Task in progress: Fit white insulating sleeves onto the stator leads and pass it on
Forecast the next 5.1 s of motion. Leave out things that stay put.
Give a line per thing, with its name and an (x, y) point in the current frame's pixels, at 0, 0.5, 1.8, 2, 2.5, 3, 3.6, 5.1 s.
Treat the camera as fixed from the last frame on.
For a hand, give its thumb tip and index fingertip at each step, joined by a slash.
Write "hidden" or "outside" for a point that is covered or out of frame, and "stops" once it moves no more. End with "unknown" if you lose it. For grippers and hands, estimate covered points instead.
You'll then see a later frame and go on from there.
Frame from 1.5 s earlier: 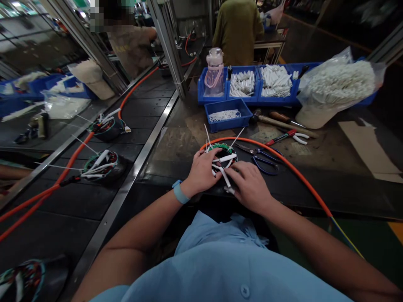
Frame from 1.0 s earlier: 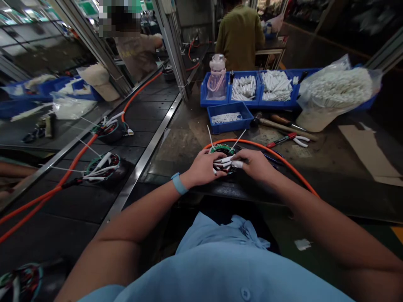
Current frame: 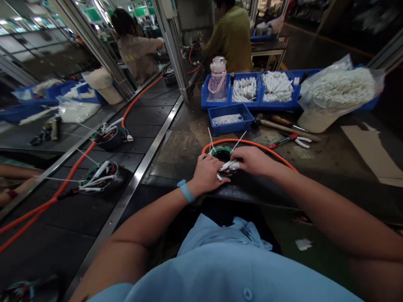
motor stator with orange cable: (224, 164) (224, 161) (224, 163) (224, 163) (223, 161) (223, 157) (221, 155) (223, 162)
left hand: (230, 181)/(224, 167) (218, 172)/(224, 155) (221, 170)/(223, 152) (223, 170)/(228, 158) (229, 170)/(224, 168) (225, 169)/(227, 160) (222, 166)/(225, 160) (232, 179)/(224, 164)
right hand: (235, 164)/(231, 163) (218, 181)/(211, 169) (234, 184)/(232, 170) (239, 179)/(230, 164) (232, 161)/(230, 163) (274, 112)/(271, 106) (277, 88)/(276, 90) (236, 165)/(232, 166)

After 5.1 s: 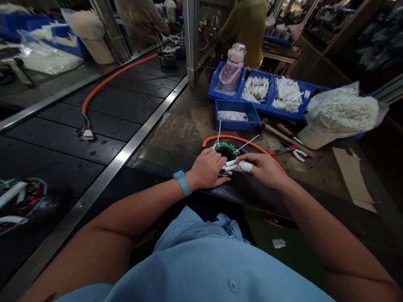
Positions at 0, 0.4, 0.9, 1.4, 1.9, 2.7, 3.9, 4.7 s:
left hand: (231, 179)/(225, 163) (229, 177)/(227, 160) (228, 178)/(231, 160) (228, 178)/(222, 169) (223, 174)/(223, 169) (233, 172)/(234, 160) (228, 173)/(232, 169) (227, 173)/(227, 169)
right hand: (240, 167)/(235, 167) (238, 185)/(227, 176) (241, 179)/(233, 168) (242, 165)/(230, 159) (237, 165)/(234, 160) (239, 170)/(236, 165) (239, 174)/(232, 172) (237, 162)/(231, 163)

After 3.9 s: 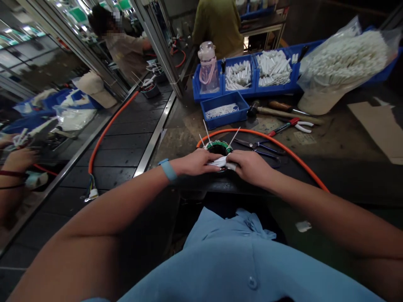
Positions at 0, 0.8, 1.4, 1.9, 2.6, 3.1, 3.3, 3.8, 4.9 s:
white zip tie: hidden hidden hidden hidden hidden hidden (244, 164) (236, 186) (233, 184)
left hand: (221, 168)/(226, 163) (222, 168)/(223, 164) (221, 167)/(224, 153) (222, 167)/(221, 163) (223, 166)/(222, 158) (223, 167)/(223, 157) stops
right hand: (233, 166)/(227, 166) (230, 155)/(226, 157) (225, 161)/(223, 160) (232, 157)/(230, 160) (382, 65)/(396, 52) (381, 70)/(365, 61) (271, 199)/(258, 194) (263, 224)/(250, 219) (252, 216)/(240, 211)

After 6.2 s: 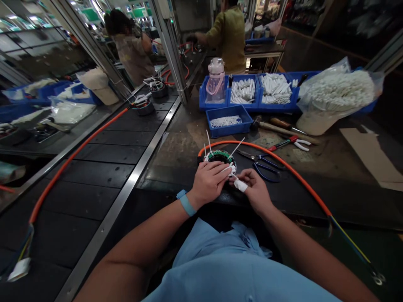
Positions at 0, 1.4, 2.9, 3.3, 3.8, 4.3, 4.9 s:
white zip tie: (234, 175) hidden (226, 154) stops
white zip tie: hidden hidden hidden (249, 187) (245, 194) (241, 187) (237, 177)
left hand: (229, 176)/(234, 170) (234, 186)/(223, 171) (229, 176)/(232, 163) (229, 179)/(231, 163) (230, 176)/(230, 163) (230, 177)/(229, 154) (231, 175)/(236, 171)
right hand: (233, 183)/(242, 178) (230, 167)/(227, 168) unknown

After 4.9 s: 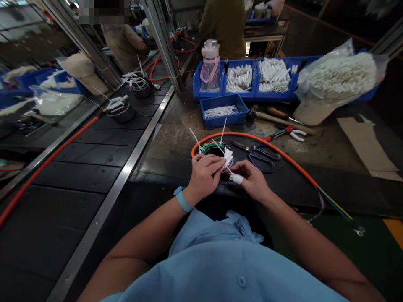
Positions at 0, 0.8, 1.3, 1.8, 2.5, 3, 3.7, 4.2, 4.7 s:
white zip tie: hidden hidden hidden hidden hidden (237, 189) (224, 186) (225, 179) (226, 172)
left hand: (222, 168)/(228, 163) (223, 170)/(219, 168) (228, 175)/(219, 169) (218, 169)/(213, 170) (220, 171)/(228, 161) (217, 172)/(225, 158) (219, 171)/(225, 157) (218, 174)/(227, 170) (218, 173)/(227, 170)
right hand: (230, 178)/(233, 171) (220, 150)/(224, 153) (217, 156)/(221, 159) (232, 146)/(228, 147) (336, 89)/(332, 84) (264, 229)/(258, 231) (232, 209)/(223, 207) (224, 190)/(230, 180) (222, 180)/(229, 177)

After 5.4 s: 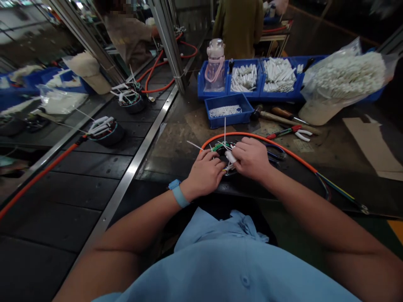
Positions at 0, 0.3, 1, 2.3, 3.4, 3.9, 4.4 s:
motor stator with orange cable: (225, 159) (226, 159) (221, 159) (219, 163) (217, 164) (214, 164) (212, 165)
blue-handled pliers: (273, 154) (273, 154) (273, 154) (266, 173) (257, 162) (234, 156) (233, 159)
left hand: (226, 172)/(226, 167) (226, 172)/(226, 165) (232, 179)/(226, 167) (230, 158)/(229, 155) (202, 127)/(202, 120) (205, 140)/(207, 142) (204, 149)/(207, 150)
right hand: (232, 158)/(236, 163) (233, 172)/(231, 167) (225, 159)/(227, 161) (268, 173)/(256, 164) (257, 161)/(251, 153) (234, 151)/(229, 148) (235, 153)/(228, 150)

